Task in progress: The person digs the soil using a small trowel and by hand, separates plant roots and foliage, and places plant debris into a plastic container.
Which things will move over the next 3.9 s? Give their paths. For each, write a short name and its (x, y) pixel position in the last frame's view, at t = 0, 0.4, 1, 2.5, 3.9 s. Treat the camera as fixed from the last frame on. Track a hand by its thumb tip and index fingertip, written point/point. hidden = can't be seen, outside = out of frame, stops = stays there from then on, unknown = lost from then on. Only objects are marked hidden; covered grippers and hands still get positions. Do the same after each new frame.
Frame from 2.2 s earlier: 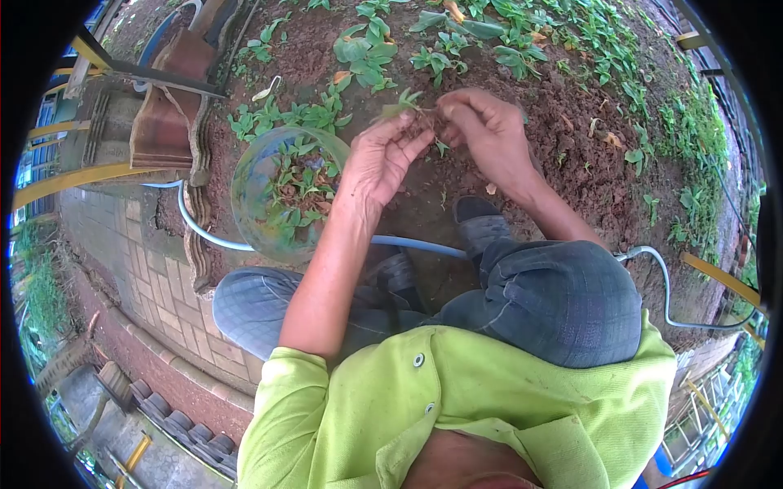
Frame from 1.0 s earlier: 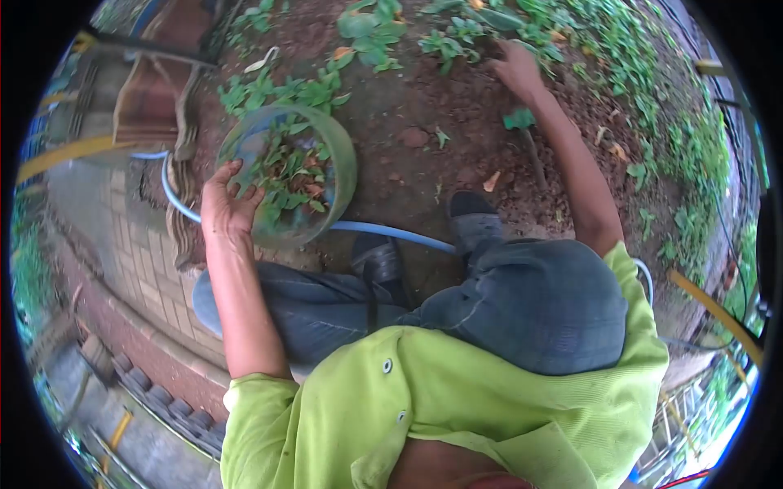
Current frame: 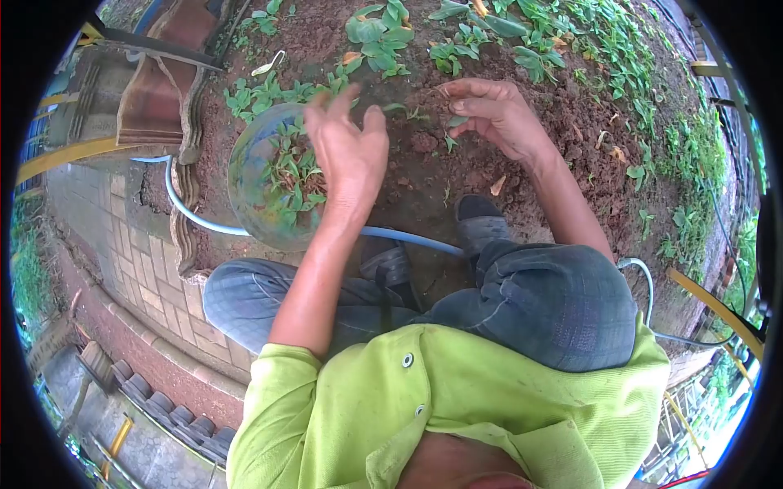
small weed with soil clump: (440, 95) (449, 118) (449, 116) (442, 118) hidden
left hand: (373, 108)/(349, 92) (421, 114)/(430, 112) (433, 125)/(440, 120) (434, 130)/(437, 128) (293, 142)/(273, 137)
right hand: (459, 104)/(441, 88) (466, 131)/(447, 103) (485, 117)/(482, 83) (467, 135)/(457, 126) (579, 69)/(580, 67)

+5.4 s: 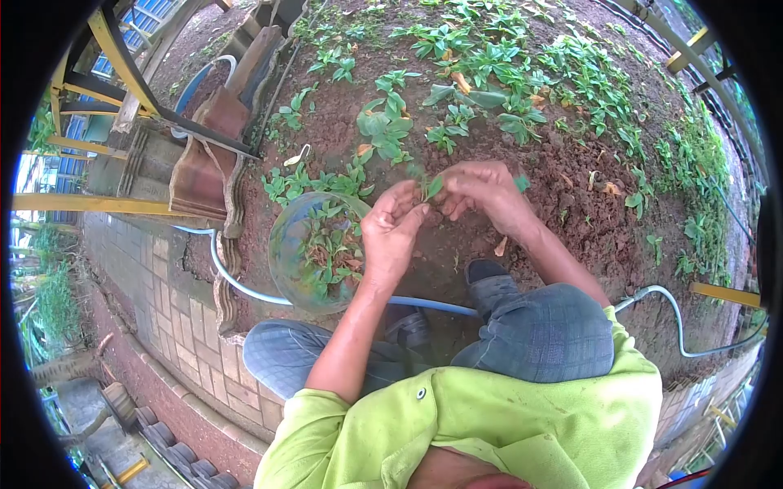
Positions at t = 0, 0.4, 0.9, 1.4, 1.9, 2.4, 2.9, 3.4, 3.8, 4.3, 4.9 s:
seedling with narrow green leaves: (428, 187) (433, 191) (426, 192) (359, 190) hidden hidden hidden hidden hidden hidden hidden
seedling with oval green leaves: hidden hidden hidden hidden (440, 135) (451, 140) (420, 179) (417, 182) (413, 187) (362, 181) hidden
left hand: (424, 208)/(410, 177) (427, 211)/(430, 200) (417, 205)/(426, 197) (362, 212)/(357, 202) (390, 229)/(372, 206) (378, 224)/(362, 207) (410, 197)/(409, 187) (412, 197)/(415, 193) (393, 195)/(401, 184) (363, 200)/(367, 186) (362, 227)/(348, 218)
right hand: (448, 182)/(438, 183) (449, 192)/(441, 181) (488, 149)/(482, 151) (487, 164)/(484, 160) (441, 141)/(447, 131) (453, 132)/(452, 131) (427, 182)/(414, 174) (427, 193)/(418, 162) (447, 161)/(431, 163) (567, 113)/(554, 108) (449, 134)/(442, 119)

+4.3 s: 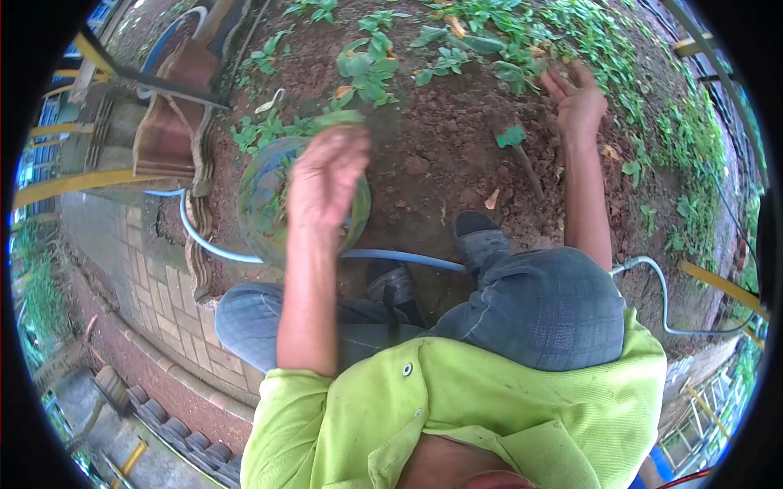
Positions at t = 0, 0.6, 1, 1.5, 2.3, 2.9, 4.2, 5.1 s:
small green trowel with muddy blade: (510, 137) (510, 137) (510, 137) (510, 137) (476, 150) (447, 153) (464, 161) (440, 165)
left hand: (342, 142)/(346, 125) (341, 174)/(324, 164) (335, 167)/(327, 159) (324, 164)/(321, 153) (363, 165)/(362, 148) (392, 156)/(382, 140) (375, 145)/(375, 126) (416, 164)/(420, 157)
right hand: (580, 66)/(564, 59) (440, 76)/(433, 60) (431, 76)/(429, 68) (525, 168)/(530, 157) (491, 188)/(497, 171) (484, 196)/(485, 165) (473, 186)/(481, 188) (470, 195)/(477, 179)

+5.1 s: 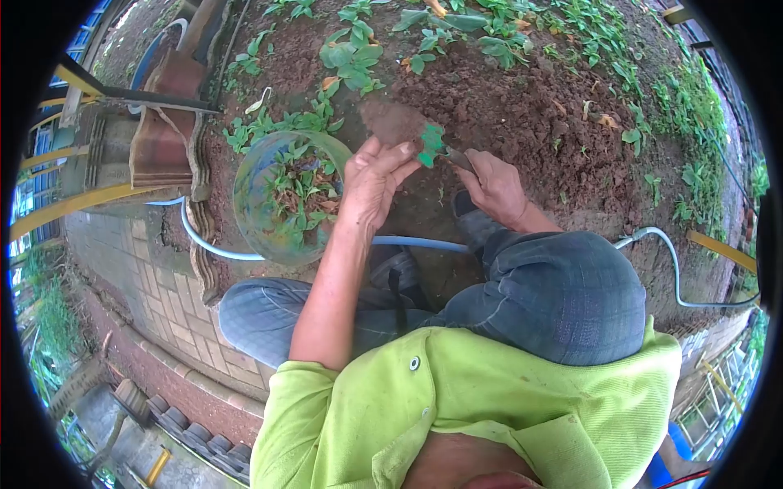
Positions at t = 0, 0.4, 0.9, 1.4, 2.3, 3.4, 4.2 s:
small green trowel with muddy blade: (428, 143) (440, 156) (473, 136) (451, 135) (99, 36) (106, 49) hidden
left hand: (401, 144)/(406, 137) (395, 132)/(374, 113) (385, 108)/(376, 79) (387, 103)/(394, 83) (169, 273)/(166, 262) (280, 319)/(253, 329) (261, 321)/(240, 336)
right hand: (462, 172)/(469, 155) (476, 183)/(480, 164) (496, 173)/(500, 168) (492, 162)/(475, 196) (86, 59)/(91, 82) (88, 74)/(79, 120) (102, 38)/(121, 48)

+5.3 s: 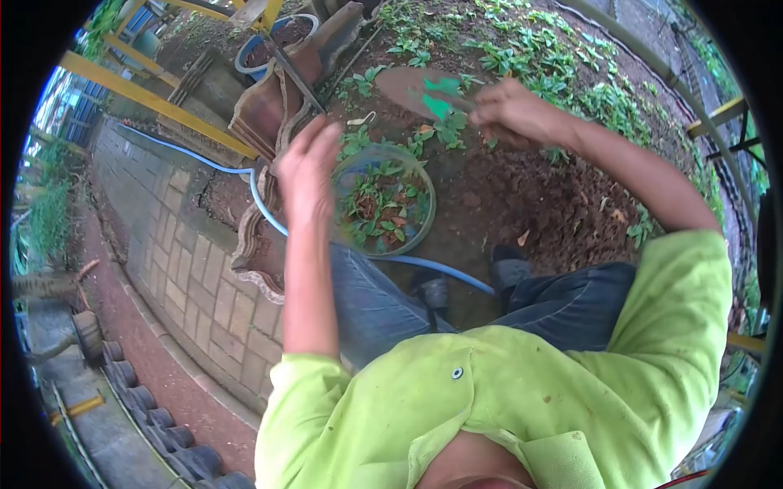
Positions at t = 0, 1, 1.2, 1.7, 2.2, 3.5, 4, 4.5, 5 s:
small green trowel with muddy blade: (440, 98) (529, 151) (527, 118) hidden hidden (517, 140) (554, 149) (563, 179) (564, 175)
leafy weed clump with muddy roots: hidden hidden hidden hidden hidden hidden (532, 139) (532, 139) (503, 174)
left hand: (326, 126)/(327, 122) (452, 189)/(449, 185) (439, 176)/(439, 170) (285, 276)/(261, 271) (292, 303)/(273, 310) (287, 274)/(265, 289) (231, 245)/(230, 255) (484, 191)/(482, 195) (474, 207)/(470, 209)
right hand: (477, 118)/(487, 131) (538, 169)/(539, 169) (543, 131)/(541, 126) (504, 112)/(512, 113) (492, 109)/(491, 101) (546, 156)/(542, 152) (568, 170)/(566, 162) (572, 200)/(568, 201) (508, 180)/(500, 162)

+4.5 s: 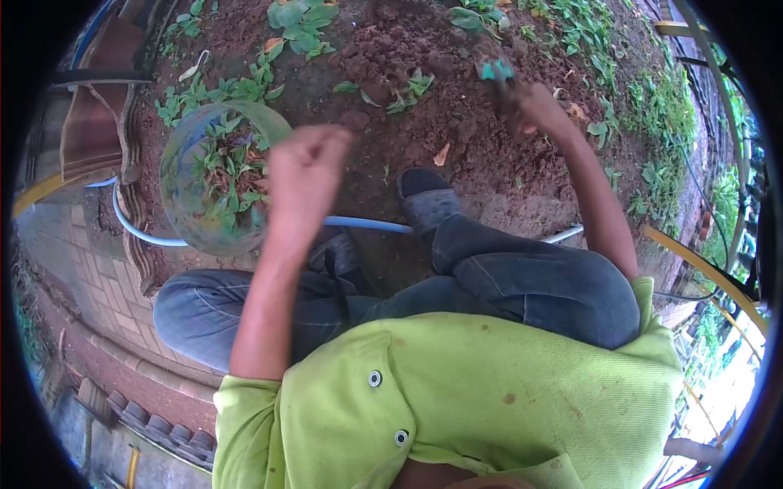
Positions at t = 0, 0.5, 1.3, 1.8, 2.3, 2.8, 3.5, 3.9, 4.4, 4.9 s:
leafy weed clump with muddy roots: (412, 90) (395, 77) (391, 134) (383, 132) (406, 100) (416, 85) (328, 103) (349, 104) (357, 112) (368, 101)
left hand: (343, 135)/(346, 137) (348, 145)/(348, 145) (371, 126)/(369, 92) (357, 121)/(370, 105) (365, 136)/(380, 89) (333, 108)/(368, 76) (367, 122)/(362, 99) (380, 131)/(378, 106) stops
right hand: (512, 98)/(505, 99) (405, 82)/(388, 59) (401, 107)/(381, 86) (405, 128)/(384, 117) (408, 100)/(389, 98) (417, 91)/(391, 90) (400, 105)/(387, 86) (396, 113)/(393, 101) (427, 79)/(416, 85) (429, 96)/(427, 96)

